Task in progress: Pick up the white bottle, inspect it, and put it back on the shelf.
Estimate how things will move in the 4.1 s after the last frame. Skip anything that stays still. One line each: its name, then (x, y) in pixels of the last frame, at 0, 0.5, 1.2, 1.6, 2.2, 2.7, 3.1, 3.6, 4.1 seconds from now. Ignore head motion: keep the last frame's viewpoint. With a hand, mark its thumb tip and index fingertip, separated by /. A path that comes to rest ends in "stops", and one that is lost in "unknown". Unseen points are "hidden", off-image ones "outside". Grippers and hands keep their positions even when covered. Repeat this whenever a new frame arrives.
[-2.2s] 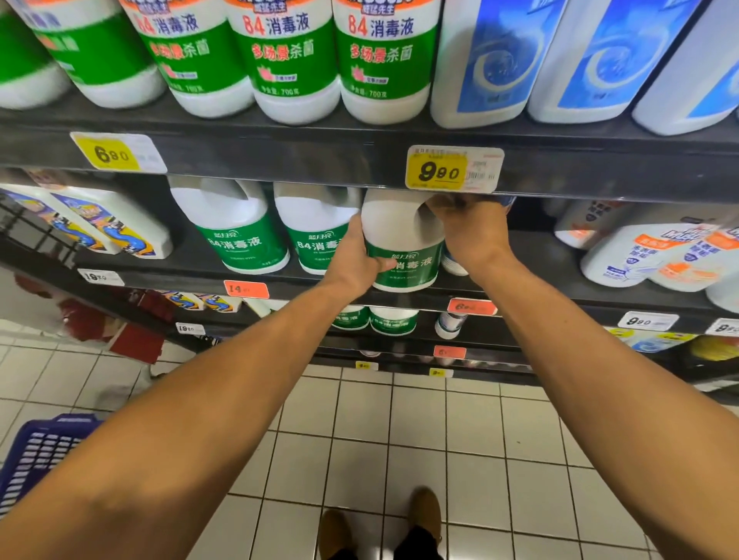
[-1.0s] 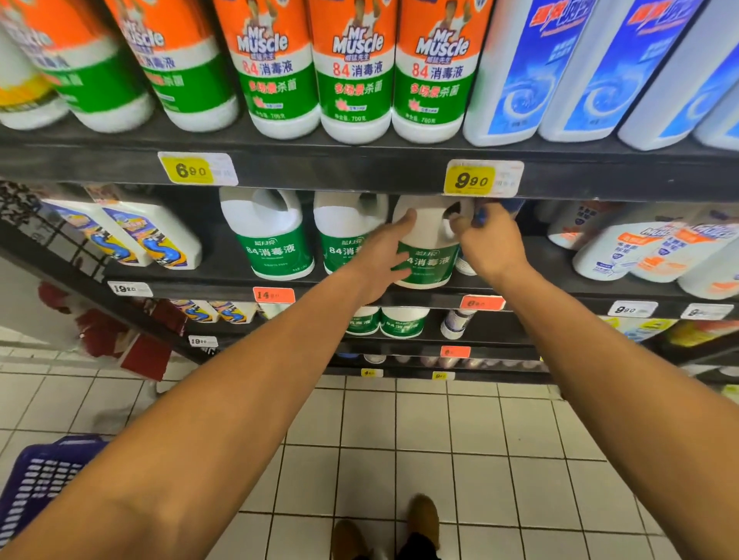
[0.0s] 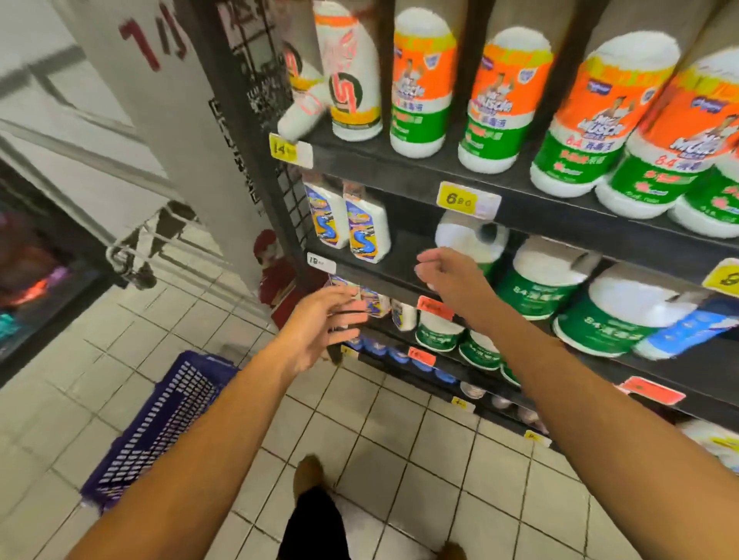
white drain cleaner bottle with blue and yellow label: (367, 226) (362, 224) (340, 272) (340, 254) (352, 237) (309, 204) (293, 177) (268, 163) (252, 132)
left hand: (342, 293)/(353, 289) (272, 257)/(284, 255) (314, 275)/(316, 263) (320, 279)/(338, 267) (330, 261)/(346, 249) (307, 254)/(325, 222) (288, 227)/(309, 199) (252, 196)/(285, 185) (253, 185)/(269, 137)
right hand: (415, 268)/(412, 259) (356, 225)/(367, 219) (335, 264)/(350, 257) (351, 202)/(354, 223) (386, 161)/(362, 196) (335, 157)/(303, 136) (314, 118)/(307, 111) (295, 48)/(284, 92) (240, 40)/(253, 66)

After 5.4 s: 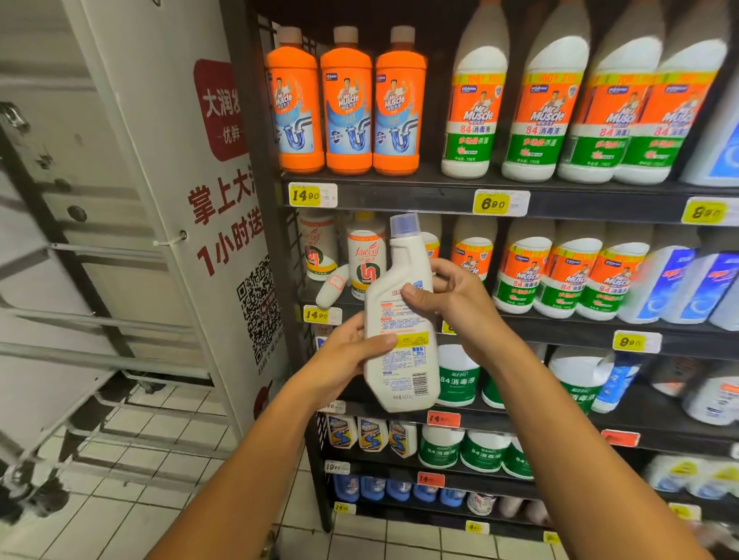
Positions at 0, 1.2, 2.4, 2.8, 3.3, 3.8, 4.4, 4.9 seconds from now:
white drain cleaner bottle with blue and yellow label: (402, 322) (400, 326) (395, 314) (399, 301) (385, 306) (374, 311) (383, 385) (388, 392)
left hand: (396, 343)/(397, 319) (388, 318)/(398, 306) (397, 329)/(383, 283) (393, 310)/(386, 277) (386, 322)/(388, 310) (375, 328)/(370, 313) (381, 397)/(379, 393) (387, 404)/(381, 394)
right hand: (403, 293)/(404, 267) (402, 264)/(398, 265) (404, 279)/(401, 256) (390, 282)/(398, 259) (410, 275)/(395, 258) (384, 289)/(382, 270) (394, 370)/(389, 359) (395, 379)/(390, 371)

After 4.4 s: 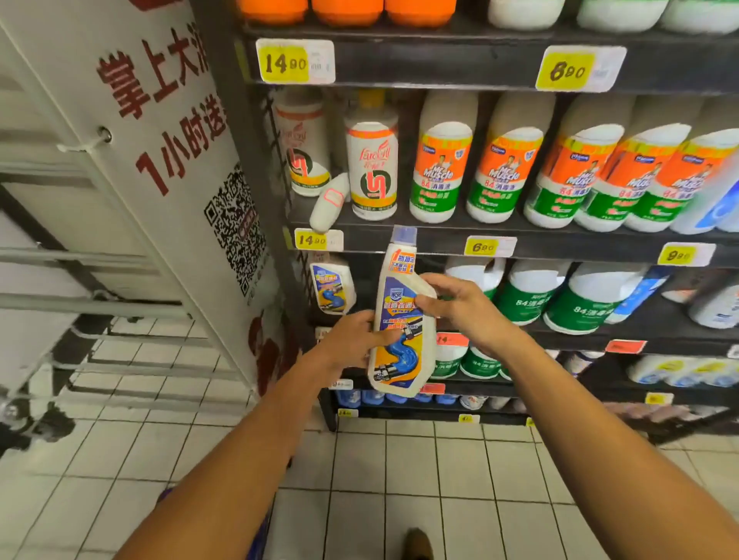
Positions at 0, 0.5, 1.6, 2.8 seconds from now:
white drain cleaner bottle with blue and yellow label: (402, 321) (399, 321) (385, 286) (380, 282)
left hand: (401, 336)/(395, 328) (398, 334)/(389, 323) (383, 295)/(375, 282) (371, 268)/(371, 263)
right hand: (416, 305)/(407, 291) (406, 307)/(400, 300) (392, 285)/(391, 262) (386, 291)/(387, 272)

